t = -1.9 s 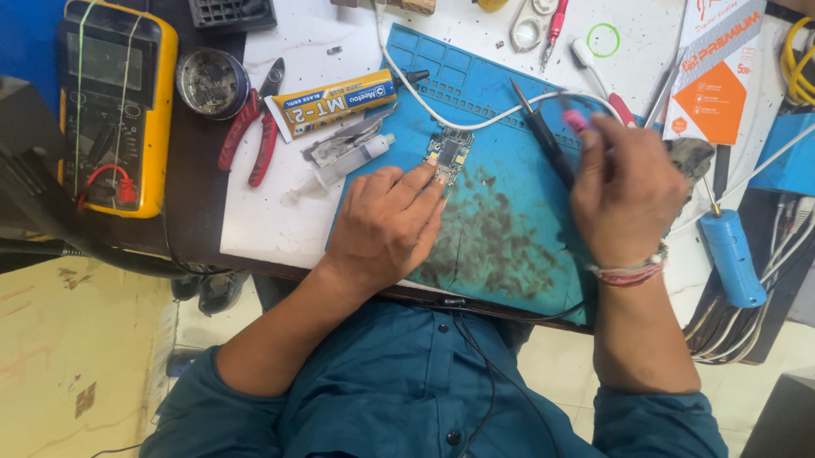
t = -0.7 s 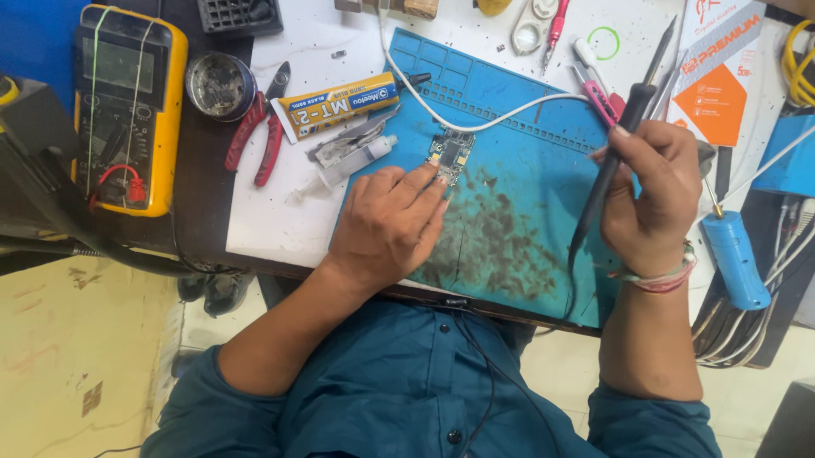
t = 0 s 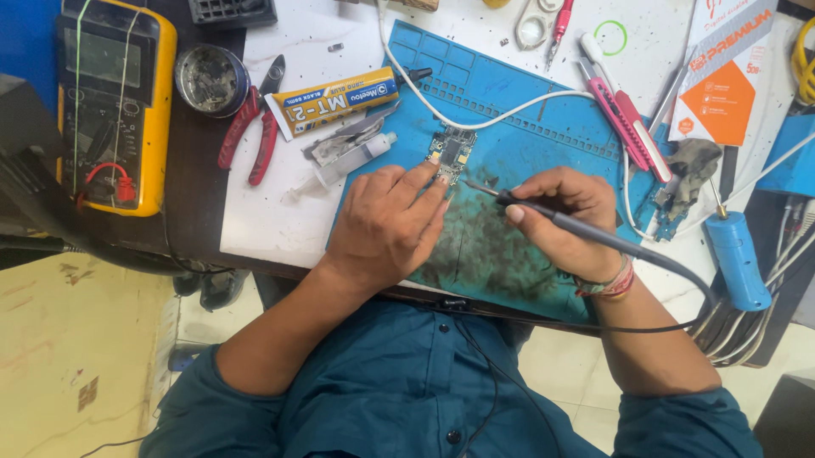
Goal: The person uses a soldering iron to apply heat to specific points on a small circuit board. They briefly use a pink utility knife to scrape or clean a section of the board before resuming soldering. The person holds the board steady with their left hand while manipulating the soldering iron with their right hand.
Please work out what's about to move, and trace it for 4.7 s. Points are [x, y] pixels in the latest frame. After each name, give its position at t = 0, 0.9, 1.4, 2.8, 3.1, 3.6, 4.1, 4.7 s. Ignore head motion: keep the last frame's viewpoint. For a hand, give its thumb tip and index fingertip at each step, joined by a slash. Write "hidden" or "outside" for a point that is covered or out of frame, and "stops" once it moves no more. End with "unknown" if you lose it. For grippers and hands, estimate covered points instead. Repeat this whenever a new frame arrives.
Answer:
black soldering iron: [564, 221] [557, 233] [554, 234] stops
right hand: [516, 212]/[521, 199] [502, 214]/[510, 203] stops

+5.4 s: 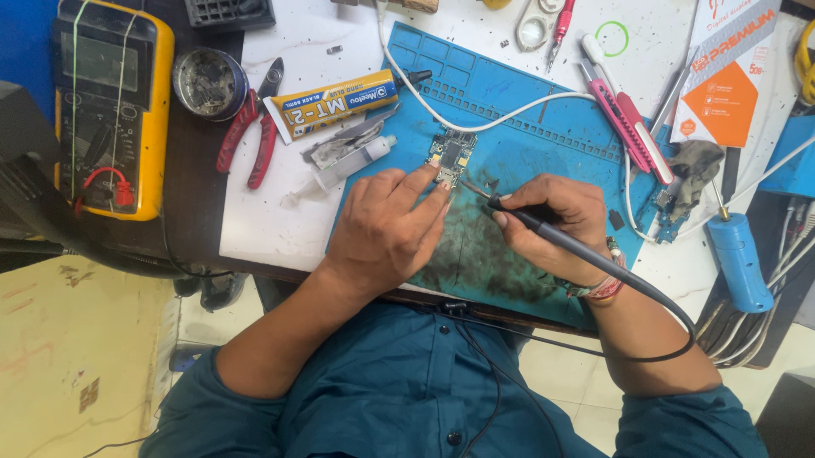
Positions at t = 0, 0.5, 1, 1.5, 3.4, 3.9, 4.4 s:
black soldering iron: [554, 235] [553, 235] [569, 230] [590, 254] hidden hidden [616, 207]
small circuit board: [451, 155] [449, 155] [448, 159] [447, 159] hidden [437, 180] [446, 161]
left hand: [443, 212]/[442, 185] [441, 213]/[442, 185] [442, 215]/[443, 187] [441, 219]/[443, 191] [431, 229]/[440, 208] [440, 227]/[444, 200] [440, 221]/[441, 193]
right hand: [499, 215]/[508, 205] [500, 217]/[509, 207] [515, 199]/[520, 195] [529, 221]/[538, 221] unknown

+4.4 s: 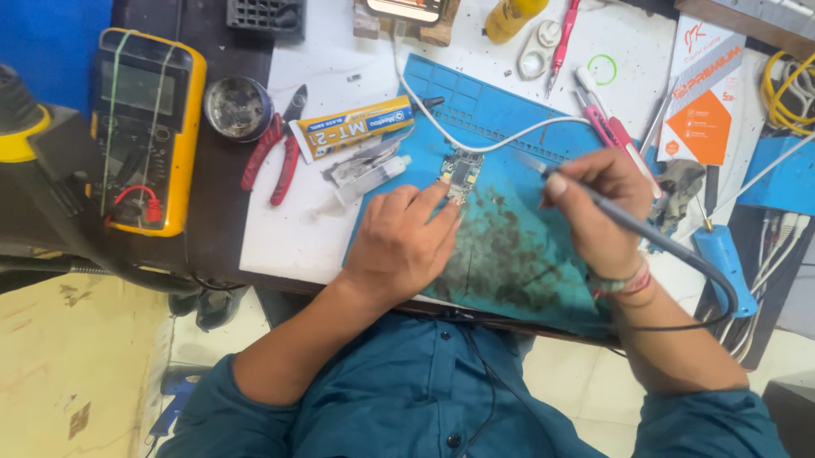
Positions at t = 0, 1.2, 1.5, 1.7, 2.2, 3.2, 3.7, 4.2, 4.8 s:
black soldering iron: [614, 212] [558, 250] [558, 250] [559, 248] [558, 246] [557, 246] [565, 239] [566, 222] [565, 223]
right hand: [554, 179]/[563, 172] [505, 230]/[514, 221] [505, 229]/[514, 221] [506, 227]/[515, 219] [504, 227]/[515, 219] [503, 226]/[513, 218] [511, 218]/[522, 211] [517, 199]/[527, 191] [517, 200]/[526, 193]

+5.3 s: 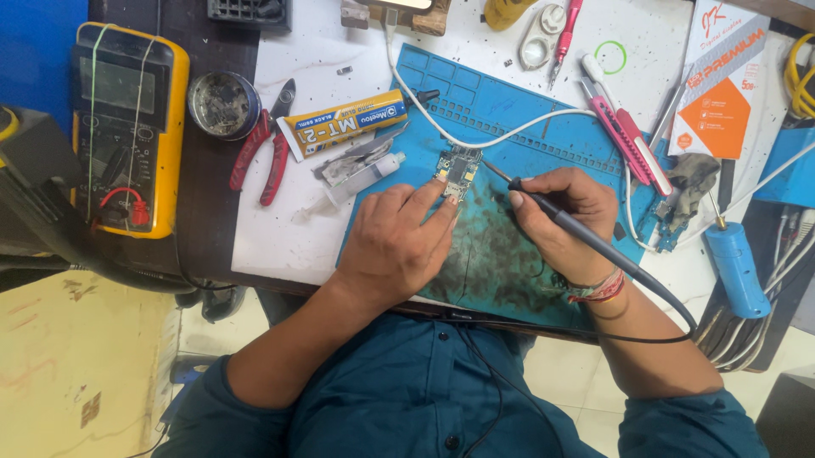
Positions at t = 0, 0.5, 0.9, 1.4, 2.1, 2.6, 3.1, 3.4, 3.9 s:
black soldering iron: [568, 223] [567, 222] [568, 222] [569, 222] [567, 225] [567, 225] [566, 221] [564, 223] [514, 274]
small circuit board: [457, 170] [457, 170] [457, 170] [457, 173] [457, 172] [457, 172] [457, 170] [455, 174] [432, 251]
left hand: [450, 226]/[452, 199] [449, 226]/[451, 199] [449, 226]/[451, 199] [451, 227]/[453, 200] [451, 227]/[452, 200] [451, 227]/[452, 199] [451, 226]/[450, 197] [450, 228]/[451, 201] [440, 275]/[426, 239]
right hand: [517, 197]/[527, 189] [516, 195]/[527, 187] [517, 194]/[527, 186] [517, 196]/[526, 186] [515, 198]/[524, 189] [514, 198]/[525, 189] [515, 197]/[525, 188] [513, 197]/[523, 188] [475, 257]/[477, 250]

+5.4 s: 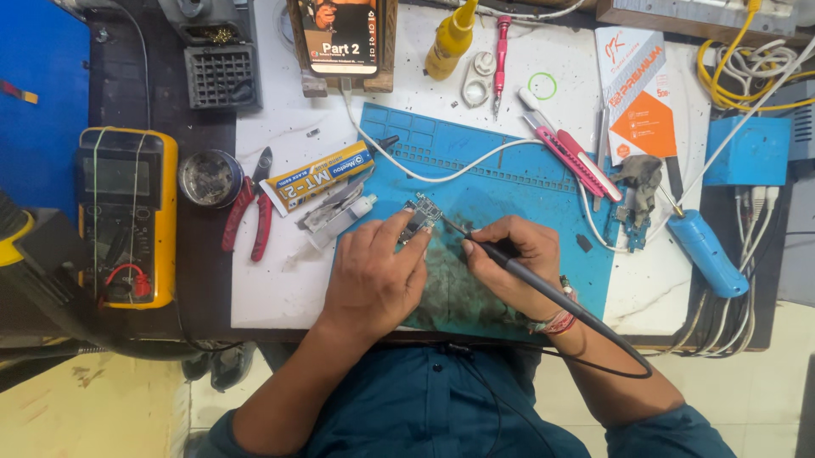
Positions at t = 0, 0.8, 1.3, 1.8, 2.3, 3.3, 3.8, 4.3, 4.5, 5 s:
small circuit board: [418, 219] [424, 208] [426, 205] stops
left hand: [420, 260]/[426, 231] [425, 249]/[432, 219] stops

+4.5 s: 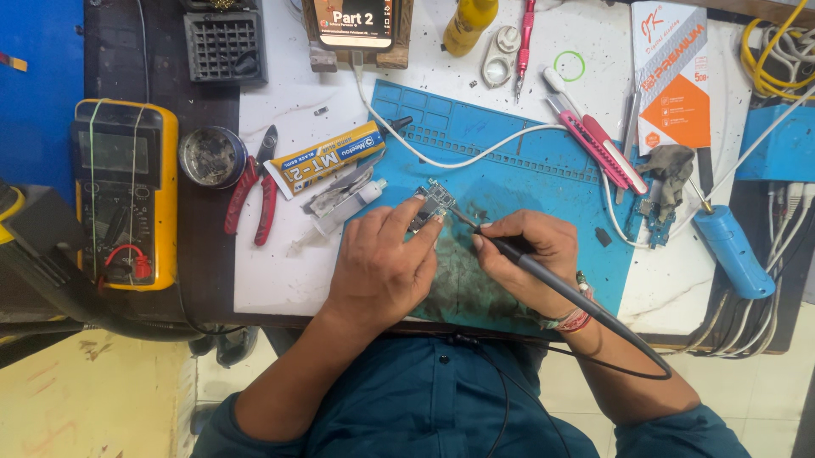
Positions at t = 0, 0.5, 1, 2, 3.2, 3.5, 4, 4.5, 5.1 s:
black soldering iron: [531, 266] [530, 265] [530, 264] [537, 267] [513, 298] stops
small circuit board: [430, 204] [430, 204] [431, 204] [427, 208] [421, 219] stops
right hand: [480, 240]/[488, 230] [481, 239]/[488, 231] [481, 238]/[488, 230] [489, 237]/[497, 230] [469, 259]/[481, 254] stops

